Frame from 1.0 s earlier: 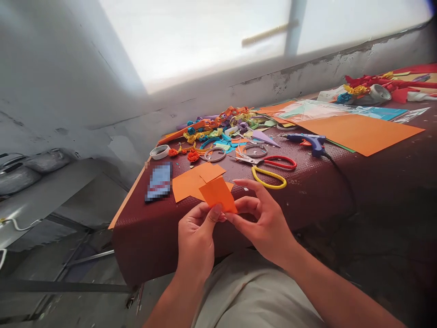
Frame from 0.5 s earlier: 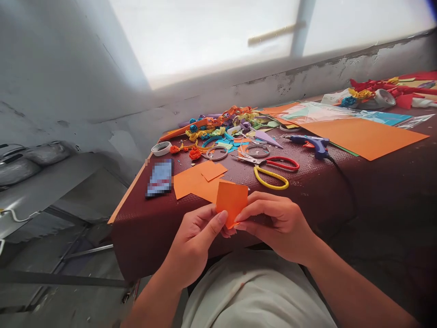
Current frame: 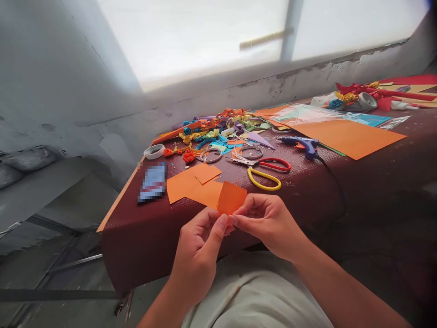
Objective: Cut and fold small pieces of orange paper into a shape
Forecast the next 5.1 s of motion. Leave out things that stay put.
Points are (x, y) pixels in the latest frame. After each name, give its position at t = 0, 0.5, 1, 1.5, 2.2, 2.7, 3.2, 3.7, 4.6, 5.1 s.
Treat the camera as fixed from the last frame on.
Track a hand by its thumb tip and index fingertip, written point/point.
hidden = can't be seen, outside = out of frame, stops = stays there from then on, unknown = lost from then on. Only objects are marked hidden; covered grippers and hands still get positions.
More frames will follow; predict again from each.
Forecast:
small folded orange paper: (231, 199) (230, 198) (235, 218) (224, 216) (230, 218) (229, 200) (231, 197) (227, 196) (218, 195) (217, 200)
left hand: (227, 216)/(231, 233) (228, 215)/(233, 234) (225, 226)/(225, 246) (208, 205)/(209, 226) (216, 203)/(209, 202) (231, 222)/(229, 222) (234, 213)/(231, 217) (235, 209)/(228, 218) (232, 200)/(196, 176) (238, 202)/(198, 176)
right hand: (228, 232)/(242, 222) (231, 221)/(243, 200) (240, 206)/(246, 187) (239, 238)/(213, 228) (238, 236)/(220, 232) (234, 223)/(240, 214) (236, 213)/(246, 204) (234, 213)/(242, 205) (235, 196)/(241, 186) (229, 202)/(231, 208)

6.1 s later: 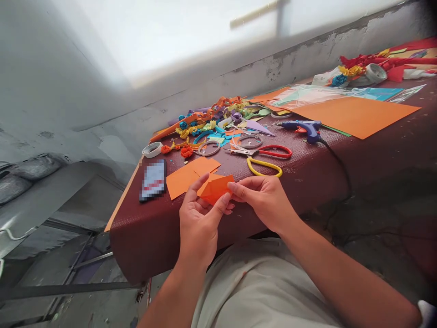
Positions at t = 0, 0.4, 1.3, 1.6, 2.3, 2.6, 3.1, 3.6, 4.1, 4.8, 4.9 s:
small folded orange paper: (217, 190) (216, 191) (220, 194) (224, 191) (229, 193) (230, 207) (228, 197) (228, 188) (228, 186) (223, 206) (224, 209)
left hand: (232, 194)/(209, 175) (233, 194)/(206, 174) (235, 196)/(208, 174) (228, 198)/(208, 177) (226, 203)/(236, 218) (219, 209)/(228, 231) (224, 203)/(230, 230) (224, 203)/(229, 224) (224, 199)/(230, 219) (217, 210)/(217, 225) (219, 212)/(218, 228)
right hand: (226, 188)/(227, 194) (225, 195)/(224, 199) (227, 192)/(228, 201) (228, 190)/(237, 199) (235, 207)/(243, 201) (243, 227)/(229, 227) (227, 218)/(233, 220) (224, 211)/(236, 206) (225, 202)/(236, 178) (237, 207)/(235, 201) (235, 209)/(236, 199)

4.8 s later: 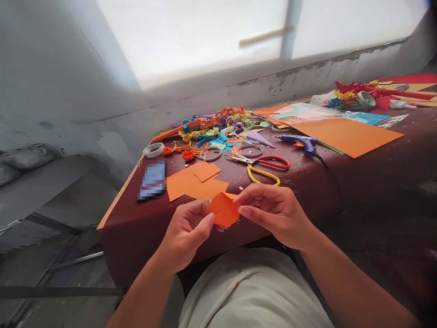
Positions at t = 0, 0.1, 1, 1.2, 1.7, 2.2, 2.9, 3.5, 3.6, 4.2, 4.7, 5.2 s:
small folded orange paper: (225, 210) (225, 212) (229, 197) (228, 197) (229, 198) (228, 202) (225, 213) (227, 197) (227, 195) (225, 190) (225, 192) (220, 207)
left hand: (219, 213)/(217, 229) (220, 215)/(218, 231) (224, 203)/(222, 210) (229, 203)/(224, 207) (224, 202)/(226, 208) (214, 199)/(223, 220) (213, 205)/(207, 201) (226, 218)/(221, 216) (225, 212)/(220, 213) (225, 201)/(203, 202) (224, 198)/(203, 187) (212, 195)/(207, 179)
right hand: (239, 211)/(236, 205) (236, 213)/(237, 204) (234, 200)/(234, 194) (235, 201)/(234, 194) (235, 200)/(235, 194) (234, 204)/(234, 200) (237, 228)/(230, 213) (235, 214)/(238, 209) (233, 209)/(239, 207) (229, 204)/(244, 198) (240, 196)/(242, 180) (235, 211)/(229, 184)

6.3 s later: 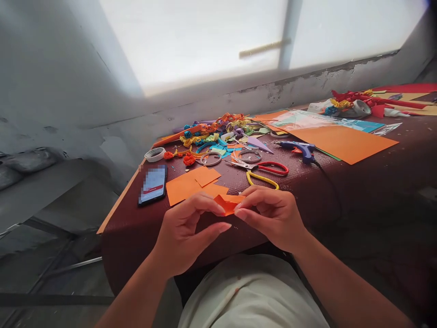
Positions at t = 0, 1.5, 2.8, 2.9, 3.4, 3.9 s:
left hand: (228, 226)/(224, 215) (226, 204)/(226, 199) (225, 205)/(220, 202) (226, 205)/(221, 203) (229, 220)/(226, 212) (226, 210)/(217, 207)
right hand: (235, 216)/(240, 213) (235, 203)/(231, 195) (229, 210)/(242, 198) (230, 209)/(240, 195) (232, 217)/(232, 215) (228, 211)/(236, 201)

